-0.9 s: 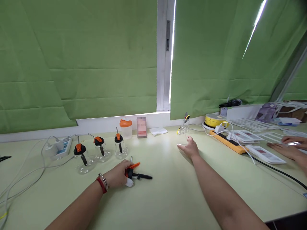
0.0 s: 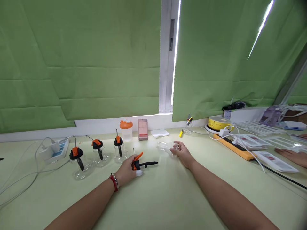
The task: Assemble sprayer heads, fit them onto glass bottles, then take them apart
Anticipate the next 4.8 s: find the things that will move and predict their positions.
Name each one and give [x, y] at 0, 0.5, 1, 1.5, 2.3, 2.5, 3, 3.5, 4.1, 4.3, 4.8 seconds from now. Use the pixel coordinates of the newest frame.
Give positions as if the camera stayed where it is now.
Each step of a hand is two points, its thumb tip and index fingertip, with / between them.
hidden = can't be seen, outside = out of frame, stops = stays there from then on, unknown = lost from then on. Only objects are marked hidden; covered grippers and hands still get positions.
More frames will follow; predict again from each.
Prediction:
clear glass bottle: [169, 149] [165, 153] [163, 156] [155, 160] [155, 161] [155, 161] [154, 161] [156, 163] [153, 160] stops
left hand: [143, 172]/[141, 158] [142, 169]/[140, 155] [142, 170]/[139, 154] [146, 177]/[143, 157] [144, 175]/[146, 164] [144, 175]/[145, 164] [144, 175]/[145, 165] [146, 178]/[148, 166] [143, 173]/[144, 163] stops
right hand: [171, 148]/[174, 142] [173, 150]/[170, 150] [170, 155]/[167, 153] [161, 164]/[160, 158] [161, 178]/[161, 157] [162, 181]/[160, 158] [161, 183]/[159, 159] [161, 167]/[159, 162] [163, 165]/[160, 157] [162, 158]/[159, 162] [165, 169]/[159, 157]

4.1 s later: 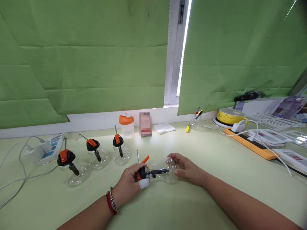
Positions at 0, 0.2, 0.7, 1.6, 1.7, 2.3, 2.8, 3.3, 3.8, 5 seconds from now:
right hand: [174, 172]/[168, 160] [173, 163]/[168, 166] [176, 176]/[167, 160] [174, 165]/[167, 169] [174, 164]/[166, 168] [174, 166]/[167, 170] [175, 174]/[166, 163] [176, 184]/[167, 159] [177, 184]/[167, 154] [178, 185]/[168, 154]

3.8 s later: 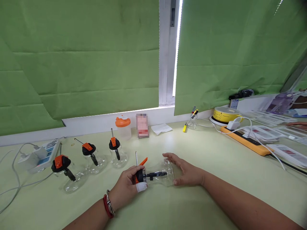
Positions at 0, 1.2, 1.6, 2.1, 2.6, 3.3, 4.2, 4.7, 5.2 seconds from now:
glass bottle with black and orange sprayer: [117, 153] [117, 153] [117, 153] [117, 153] [117, 153] [117, 153] [117, 153] [117, 152] [135, 153]
black and orange sprayer head: [141, 176] [141, 176] [141, 176] [141, 176] [141, 176] [142, 177] [156, 159] [171, 145] [179, 137]
clear glass bottle: [161, 174] [161, 174] [160, 174] [161, 174] [161, 174] hidden [168, 173] [170, 158] [178, 150]
left hand: [147, 185]/[147, 169] [148, 185]/[147, 168] [148, 185]/[147, 169] [148, 186]/[148, 169] [148, 184]/[148, 169] [148, 185]/[148, 171] [133, 169]/[128, 152] [125, 158]/[109, 144] [139, 162]/[130, 144]
right hand: [174, 184]/[165, 155] [175, 185]/[165, 155] [172, 177]/[163, 162] [176, 191]/[165, 157] [172, 179]/[163, 163] unknown

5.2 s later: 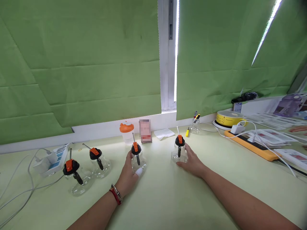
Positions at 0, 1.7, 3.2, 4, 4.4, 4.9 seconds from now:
glass bottle with black and orange sprayer: [77, 176] [79, 174] [173, 150] [181, 146] stops
black and orange sprayer head: [96, 155] [96, 155] [137, 165] [134, 174] [132, 168] [131, 169]
clear glass bottle: [101, 168] [101, 168] [139, 180] [131, 199] [127, 190] [127, 191]
glass bottle with black and orange sprayer: [138, 158] [181, 145] [192, 148] stops
black and orange sprayer head: [180, 142] [203, 132] stops
clear glass bottle: [179, 155] [193, 148] [193, 148] hidden hidden hidden
left hand: [141, 167]/[134, 149] [86, 168]/[79, 159] [141, 186]/[146, 167] [128, 192]/[141, 182] [135, 164]/[138, 160] [135, 164]/[136, 164]
right hand: [179, 160]/[184, 143] [173, 162]/[167, 157] [171, 152]/[175, 142] [154, 149]/[156, 158] [150, 155]/[152, 157] [151, 159]/[155, 162]

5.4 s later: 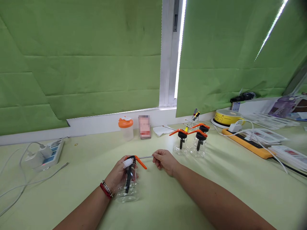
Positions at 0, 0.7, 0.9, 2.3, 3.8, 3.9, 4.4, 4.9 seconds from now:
black and orange sprayer head: [131, 164] [130, 164] [129, 164] [125, 160] [125, 166] [125, 165] [125, 165] [115, 156]
clear glass bottle: [128, 186] [126, 186] [125, 185] [144, 165] [147, 162] [147, 163] [147, 164] [164, 143]
left hand: [135, 160]/[135, 159] [134, 159]/[134, 160] [133, 159]/[133, 160] [122, 153]/[124, 152] [123, 155]/[125, 164] [122, 154]/[124, 164] [124, 154]/[124, 165] [114, 152]/[114, 158]
right hand: [152, 153]/[154, 156] [151, 157]/[153, 155] [152, 154]/[153, 155] [155, 152]/[147, 156] [154, 171]/[150, 150] [155, 176]/[148, 153] [153, 174]/[148, 153] [166, 153]/[166, 135]

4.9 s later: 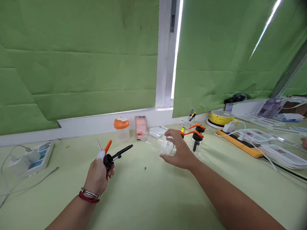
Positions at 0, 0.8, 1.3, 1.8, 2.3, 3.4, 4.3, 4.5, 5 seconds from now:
black and orange sprayer head: [111, 159] [120, 163] [131, 179] [136, 174] [136, 179] [135, 176] stops
clear glass bottle: [162, 144] [166, 154] stops
left hand: [109, 155]/[110, 161] [117, 154]/[120, 161] [127, 164]/[126, 180] [139, 177]/[138, 179] [140, 181]/[132, 188] [139, 180]/[131, 185] [139, 178]/[131, 185] stops
right hand: [164, 156]/[163, 137] [164, 164]/[169, 146] [157, 173]/[146, 167] [151, 171]/[154, 180] [150, 174]/[145, 171] [148, 173]/[145, 172] stops

